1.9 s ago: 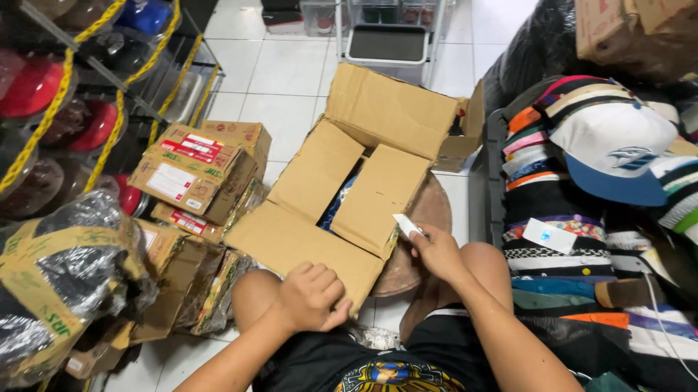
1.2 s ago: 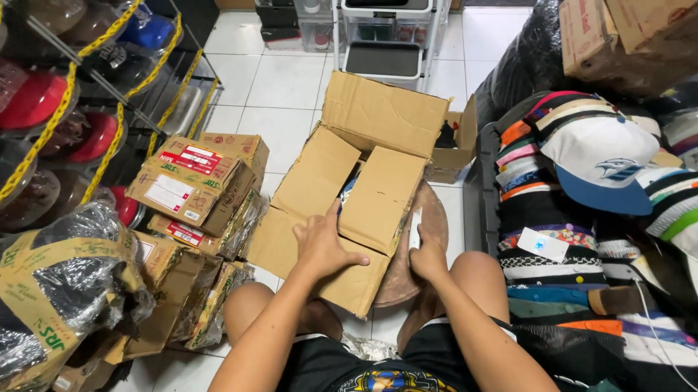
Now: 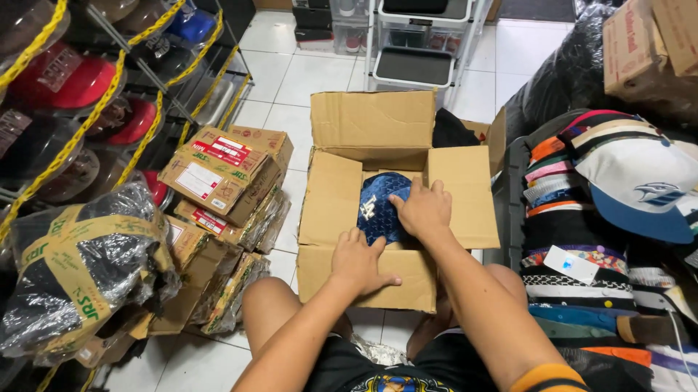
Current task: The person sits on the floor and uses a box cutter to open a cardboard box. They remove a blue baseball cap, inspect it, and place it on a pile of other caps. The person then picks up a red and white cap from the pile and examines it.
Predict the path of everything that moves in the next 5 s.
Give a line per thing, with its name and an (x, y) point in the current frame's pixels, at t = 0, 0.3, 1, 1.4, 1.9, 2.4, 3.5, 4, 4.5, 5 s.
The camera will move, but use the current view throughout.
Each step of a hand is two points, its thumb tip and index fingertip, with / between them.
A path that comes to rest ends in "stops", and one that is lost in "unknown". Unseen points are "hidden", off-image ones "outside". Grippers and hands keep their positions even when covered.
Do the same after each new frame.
blue patterned LA baseball cap: (384, 207) (381, 211) (446, 172) (440, 170) (532, 170) (679, 188) (689, 212) (654, 234) (658, 215) (634, 192)
left hand: (403, 280)/(380, 245) (403, 282)/(375, 238) (350, 209)/(332, 183) (392, 194)/(384, 178) (447, 205)/(444, 182) (414, 204)/(407, 185) (567, 222)/(568, 162) (642, 224)/(635, 236) (624, 238)/(599, 205) (520, 333)/(536, 306)
right hand: (391, 196)/(417, 181) (391, 184)/(419, 178) (484, 135)/(477, 131) (542, 137)/(549, 132) (494, 220)/(537, 213) (670, 245)/outside (669, 261)/(672, 247) (638, 287)/(658, 259) (649, 264)/(683, 258) (639, 236)/(675, 241)

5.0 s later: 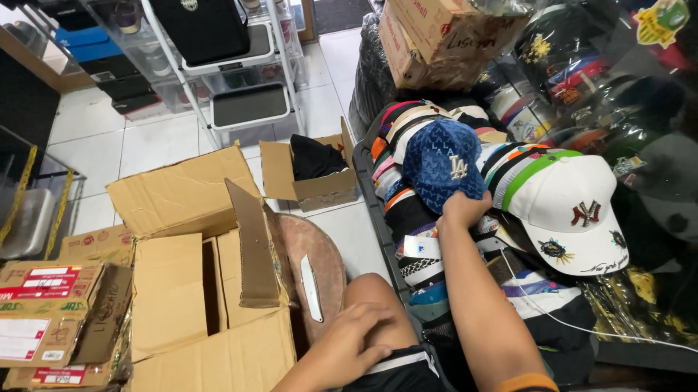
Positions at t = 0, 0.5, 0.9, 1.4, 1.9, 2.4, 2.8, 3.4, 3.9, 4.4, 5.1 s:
cardboard shipping box: (207, 278) (182, 289) (191, 295) (215, 281) (189, 310) (191, 306) (11, 278) outside outside stops
white box cutter: (311, 287) (311, 287) (311, 287) (311, 287) (311, 287) (311, 287) (311, 287) (311, 287) (311, 287) (316, 278) (282, 267)
left hand: (388, 351)/(395, 315) (235, 359)/(233, 347) outside/(222, 361) (88, 388)/(61, 387) (197, 345)/(156, 330) (179, 381)/(169, 358) outside outside (185, 310)/(159, 288) (249, 335)/(211, 304) (251, 354)/(209, 303)
right hand: (464, 199)/(488, 191) (450, 195)/(487, 191) (266, 250)/(285, 209) (257, 265)/(296, 218) (240, 313)/(245, 295) (232, 319)/(250, 295) (229, 304)/(236, 271) (290, 331)/(273, 293) (277, 332)/(265, 303) (320, 302)/(320, 279) (287, 297)/(284, 269)

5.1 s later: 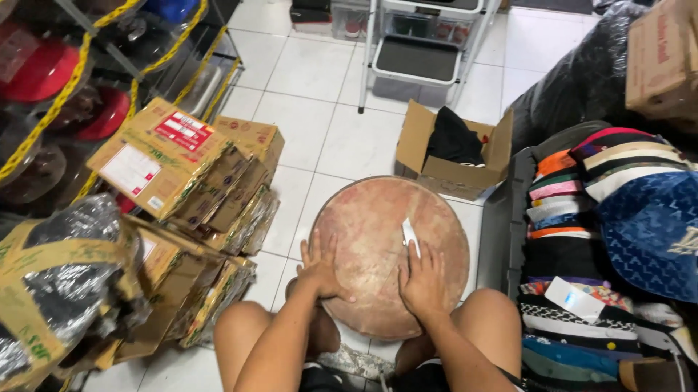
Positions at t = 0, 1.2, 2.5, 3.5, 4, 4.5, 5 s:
left hand: (357, 302)/(333, 236) (352, 255)/(328, 232) (348, 257)/(327, 238) (348, 256)/(329, 236) (350, 251)/(316, 227) (343, 255)/(324, 234) (342, 251)/(326, 230)
right hand: (402, 268)/(411, 242) (395, 256)/(404, 231) (398, 261)/(410, 232) (402, 262)/(414, 235) (399, 262)/(410, 238) (404, 263)/(416, 241) (401, 286)/(404, 261)

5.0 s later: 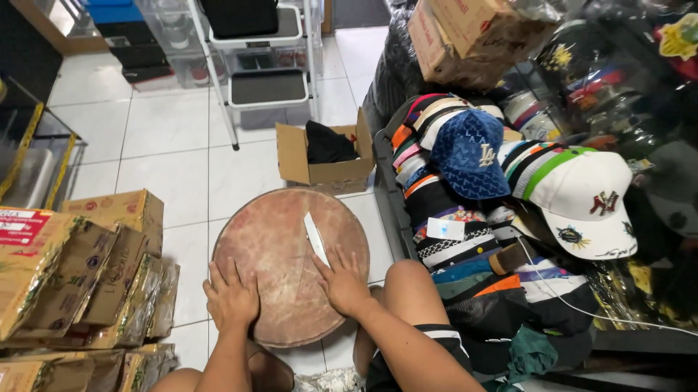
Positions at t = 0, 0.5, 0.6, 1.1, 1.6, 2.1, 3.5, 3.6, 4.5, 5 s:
white box cutter: (316, 240) (316, 240) (316, 240) (316, 240) (316, 240) (314, 247) (377, 247) (385, 247) (598, 319) (543, 329)
left hand: (251, 272)/(229, 259) (279, 289)/(277, 295) (292, 294)/(291, 298) (285, 270)/(302, 261) (318, 281)/(311, 242) (299, 298)/(296, 286) (316, 304)/(308, 294) (318, 304)/(308, 294) (323, 293)/(313, 301) (322, 291)/(314, 300)
right hand: (319, 278)/(313, 255) (331, 280)/(331, 271) (329, 277)/(329, 269) (293, 295)/(282, 272) (320, 240)/(308, 243) (324, 275)/(330, 246) (382, 242)/(372, 246) (396, 236)/(371, 237) (575, 315)/(579, 319) (537, 338)/(540, 328)

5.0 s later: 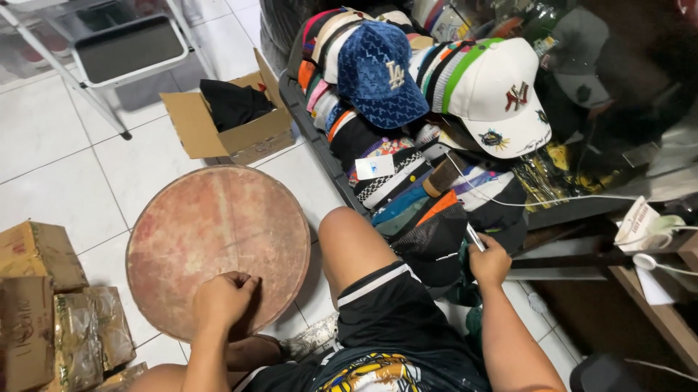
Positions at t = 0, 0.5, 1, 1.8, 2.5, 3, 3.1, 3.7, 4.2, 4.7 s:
white box cutter: (477, 238) (471, 252) (471, 252) (471, 252) (471, 252) hidden hidden hidden hidden hidden
blue patterned LA baseball cap: (380, 74) (380, 74) (380, 74) (266, 146) (232, 202) (188, 220) (183, 223) (169, 256) (196, 253) (215, 257)
wooden brush: (444, 174) (444, 174) (444, 174) (444, 174) (444, 174) (444, 174) (439, 177) (433, 171) (225, 289) (180, 267)
left hand: (256, 278)/(252, 287) (254, 282)/(247, 280) (258, 287)/(248, 280) (198, 240)/(198, 198) (220, 265)/(198, 261) (217, 265)/(199, 241) (209, 273)/(191, 247) (113, 308)/(133, 265) (193, 305)/(198, 272) (215, 307)/(216, 269)
right hand: (475, 245)/(477, 234) (511, 215)/(503, 208) (424, 129)/(419, 130) (332, 189)/(333, 186) (298, 233)/(305, 232) (410, 177)/(431, 165) (419, 177)/(441, 173) (438, 190)/(436, 163) (232, 318)/(232, 251) (211, 272)/(193, 242)

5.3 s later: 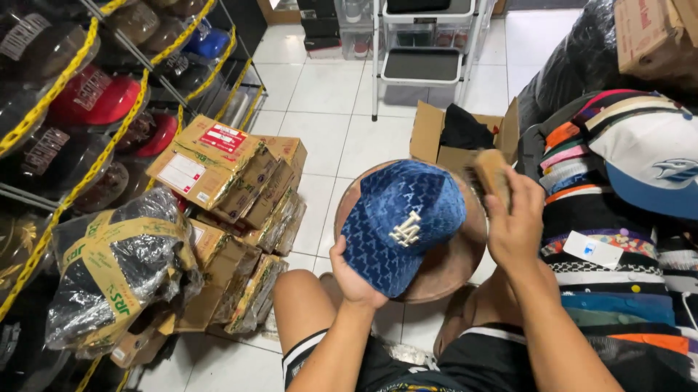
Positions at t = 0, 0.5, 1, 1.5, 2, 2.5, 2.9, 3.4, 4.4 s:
blue patterned LA baseball cap: (404, 223) (397, 219) (384, 216) (361, 215) (367, 220) (385, 231) (381, 223) (387, 232) hidden
wooden brush: (492, 180) (448, 229) (445, 215) (383, 262) (423, 224) (388, 294) (399, 270) (369, 304) (493, 229)
left hand: (343, 236)/(368, 217) (343, 220)/(375, 205) (335, 229)/(362, 217) (322, 231)/(350, 218) (347, 213)/(382, 196) (351, 213)/(388, 195) (343, 218)/(377, 198) (355, 200)/(388, 183) unknown
right hand: (492, 198)/(507, 170) (456, 247)/(457, 225) (457, 216)/(452, 199) (389, 281)/(386, 254) (441, 242)/(426, 209) (402, 317)/(383, 282) (417, 284)/(400, 263) (376, 325)/(363, 294) (512, 237)/(511, 225)

